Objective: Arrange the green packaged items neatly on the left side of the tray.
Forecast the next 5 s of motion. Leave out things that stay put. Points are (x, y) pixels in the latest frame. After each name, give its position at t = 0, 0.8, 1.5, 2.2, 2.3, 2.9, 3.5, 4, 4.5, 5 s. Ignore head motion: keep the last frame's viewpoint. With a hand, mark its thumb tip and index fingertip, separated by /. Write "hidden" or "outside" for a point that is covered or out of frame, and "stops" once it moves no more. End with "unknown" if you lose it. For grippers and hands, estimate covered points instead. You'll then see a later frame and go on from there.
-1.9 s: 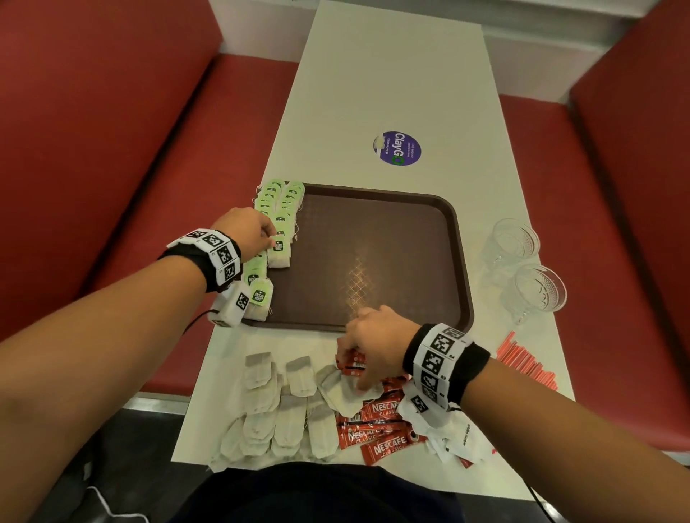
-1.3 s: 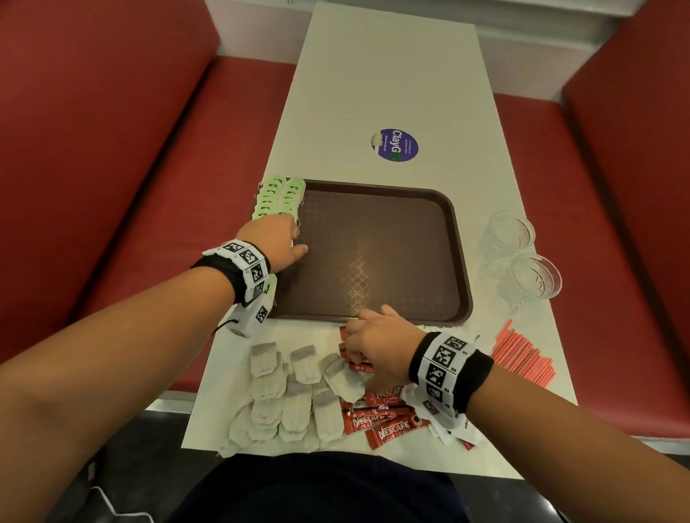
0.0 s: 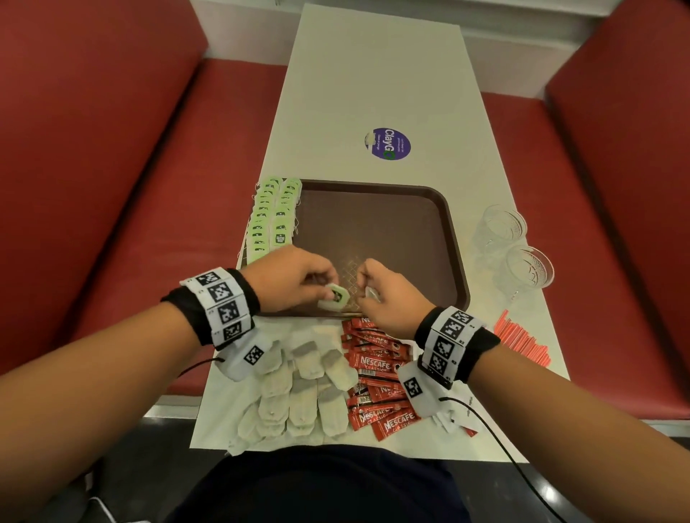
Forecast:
green-tagged tea bag: (334, 298) (284, 256) hidden hidden hidden hidden hidden hidden hidden hidden
green-tagged tea bag: (371, 292) (338, 274) (320, 283) (309, 280) (307, 274) (282, 265) (288, 258) (284, 260) stops
green-tagged tea bag: (339, 370) (339, 370) (339, 370) (339, 370) (339, 370) (339, 370) (330, 362) (336, 336) (340, 315) (346, 327)
left hand: (332, 296)/(333, 290) (279, 254)/(277, 245) (295, 252)/(277, 242) (300, 259)/(289, 258) (302, 247)/(300, 256) (280, 257)/(276, 247) (295, 264)/(277, 248) (291, 260)/(274, 248) (312, 364)/(301, 351) (318, 376)/(308, 353)
right hand: (363, 298)/(361, 290) (337, 282)/(340, 272) (326, 284)/(327, 282) (312, 277)/(313, 277) (309, 273)/(313, 274) (343, 381)/(333, 348) (338, 376)/(338, 365) (335, 344)/(338, 340) (342, 316)/(350, 317) (340, 335)/(335, 333)

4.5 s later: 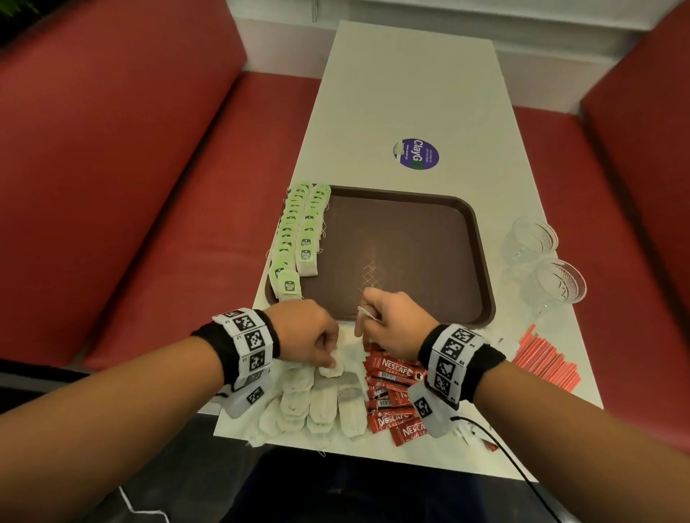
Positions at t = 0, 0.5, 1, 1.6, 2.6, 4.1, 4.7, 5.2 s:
green-tagged tea bag: (364, 316) (370, 329) (368, 342) (366, 328) (357, 272) (342, 280) (308, 280) (313, 281)
green-tagged tea bag: (331, 363) (333, 364) (336, 355) (346, 339) (311, 267) hidden hidden hidden
green-tagged tea bag: hidden hidden hidden hidden hidden (351, 271) (357, 280) (355, 287)
left hand: (334, 363)/(323, 350) (339, 376)/(330, 353) (337, 366)/(327, 349) (335, 346)/(330, 345) (310, 263)/(305, 255) (337, 274)/(333, 276) (306, 267)/(303, 266) (317, 291)/(310, 275)
right hand: (366, 317)/(374, 318) (363, 336)/(358, 334) (366, 350)/(358, 347) (356, 349)/(349, 327) (355, 277)/(351, 277) (328, 277)/(338, 283) (354, 283)/(356, 284) (346, 290)/(347, 292)

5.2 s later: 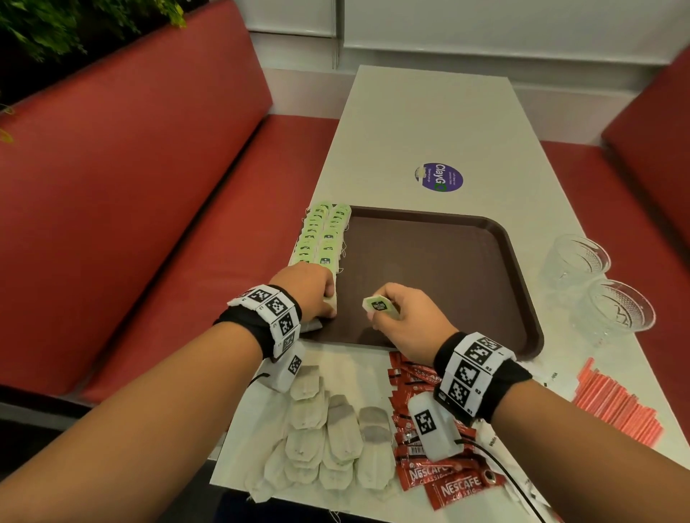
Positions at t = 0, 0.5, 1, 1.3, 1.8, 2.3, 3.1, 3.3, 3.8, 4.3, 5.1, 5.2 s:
green-tagged tea bag: (379, 306) (344, 284) (325, 312) (329, 316) (325, 312) stops
green-tagged tea bag: hidden hidden hidden hidden (307, 384) (307, 384) (329, 374) (330, 366) (350, 342) (367, 271) (361, 222) (362, 220)
green-tagged tea bag: hidden hidden hidden hidden (339, 382) (341, 373) (376, 396) (380, 391) (381, 347) (401, 286) (402, 240) (400, 241)
left hand: (336, 313)/(328, 296) (341, 277)/(339, 276) (326, 299)/(322, 285) (335, 320)/(328, 308) (306, 404)/(307, 382) (317, 412)/(306, 388) (343, 424)/(323, 385) (333, 397)/(324, 372) (352, 339)/(353, 340) (371, 297)/(359, 298) (355, 218)/(359, 217) (360, 226)/(363, 226)
right hand: (369, 310)/(371, 312) (353, 306)/(347, 290) (347, 313)/(343, 283) (354, 318)/(343, 290) (332, 393)/(322, 371) (338, 385)/(352, 387) (377, 407)/(379, 411) (379, 402)/(384, 406) (365, 358)/(367, 342) (376, 286)/(378, 288) (398, 243)/(392, 247) (394, 245)/(390, 247)

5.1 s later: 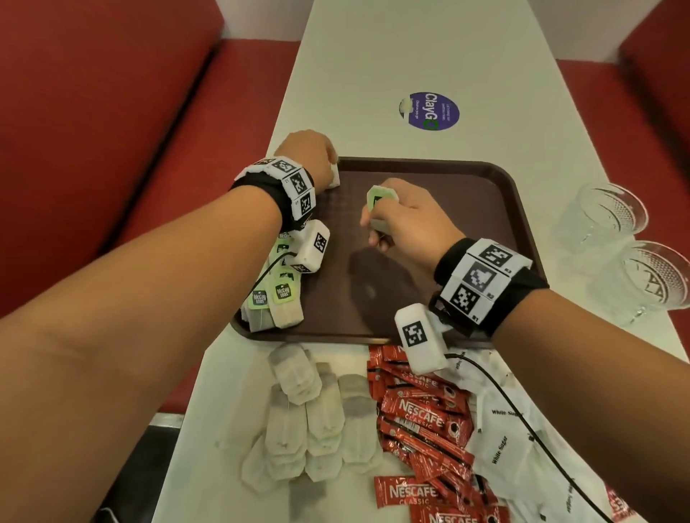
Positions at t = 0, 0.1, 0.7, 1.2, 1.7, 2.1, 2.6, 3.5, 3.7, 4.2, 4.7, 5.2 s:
green-tagged tea bag: (381, 205) (378, 205) (377, 198) (327, 177) (335, 168) (330, 172) (323, 177) (323, 177) (323, 177) (323, 177) hidden hidden
green-tagged tea bag: (292, 369) (292, 369) (292, 369) (292, 369) (292, 369) (292, 369) (304, 380) (322, 341) (338, 304) (321, 205) (325, 187) (325, 176)
green-tagged tea bag: hidden hidden hidden (355, 391) (355, 391) (354, 403) (359, 380) (369, 331) (385, 306) (396, 232) (400, 226) (391, 218)
left hand: (323, 173)/(328, 171) (330, 183)/(335, 183) (373, 187)/(368, 185) (319, 163)/(314, 162) (339, 182)/(319, 183) (336, 212)/(338, 217) (313, 403)/(301, 371) (311, 329)/(319, 331) (328, 286)/(338, 289) (317, 210)/(301, 210) (324, 190)/(308, 175) (331, 182)/(335, 183)
right hand: (374, 210)/(368, 215) (370, 212)/(366, 214) (370, 200)/(372, 201) (342, 318)/(349, 302) (351, 397)/(344, 367) (349, 412)/(351, 392) (362, 386)/(348, 385) (352, 347)/(346, 302) (350, 309)/(352, 305) (359, 229)/(366, 239) (401, 223)/(399, 229) (390, 218)/(396, 213)

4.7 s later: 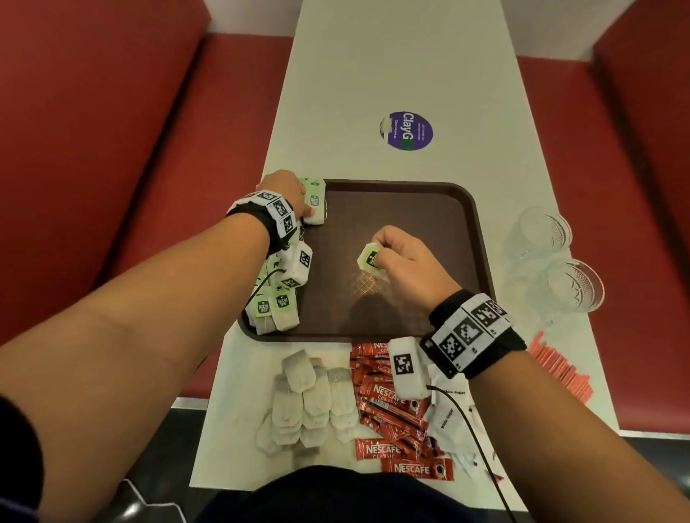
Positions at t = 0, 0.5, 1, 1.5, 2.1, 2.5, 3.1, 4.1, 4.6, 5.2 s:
green-tagged tea bag: (372, 259) (366, 250) (358, 249) (312, 212) (311, 213) (310, 214) (310, 214) (310, 214) (310, 214) hidden
green-tagged tea bag: (299, 371) (299, 371) (299, 371) (299, 371) (299, 371) (299, 371) (297, 369) (317, 309) (320, 240) (311, 223)
green-tagged tea bag: hidden hidden hidden hidden hidden hidden hidden (333, 311) (352, 270) (360, 265)
left hand: (313, 211)/(300, 197) (320, 204)/(323, 204) (352, 242)/(351, 242) (306, 202)/(303, 199) (327, 207)/(311, 189) (322, 319)/(315, 312) (295, 380)/(288, 371) (313, 305)/(314, 307) (314, 240)/(312, 246) (306, 217)/(291, 210)
right hand: (374, 255)/(372, 259) (366, 248)/(370, 245) (353, 259)/(363, 244) (367, 336)/(363, 320) (374, 341)/(367, 337) (334, 371)/(330, 356) (320, 406)/(315, 394) (317, 315)/(318, 308) (339, 276)/(339, 258) (358, 268)/(360, 273)

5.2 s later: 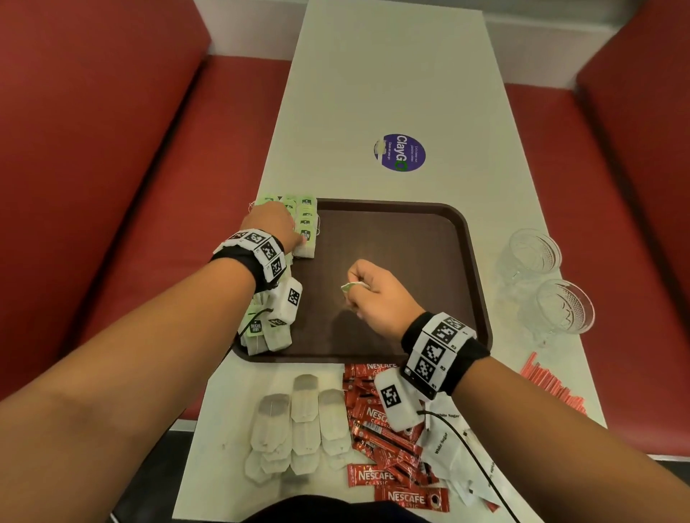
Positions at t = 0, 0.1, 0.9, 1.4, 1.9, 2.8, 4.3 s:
green-tagged tea bag: (354, 287) (355, 286) (343, 260) (303, 248) (308, 262) (295, 272) hidden
green-tagged tea bag: (305, 397) (305, 397) (305, 397) (305, 397) (305, 397) (305, 400) (305, 259)
green-tagged tea bag: (333, 414) (333, 414) (333, 414) (333, 414) (332, 423) (336, 391) (346, 242)
left hand: (301, 236)/(286, 229) (312, 229)/(295, 227) (343, 261)/(337, 260) (298, 243)/(284, 228) (319, 244)/(296, 239) (307, 434)/(305, 406) (302, 261)/(288, 237)
right hand: (351, 289)/(354, 293) (351, 289)/(353, 294) (337, 261)/(341, 263) (335, 378)/(333, 363) (337, 444)/(326, 411) (333, 397)/(344, 396) (335, 246)/(337, 229)

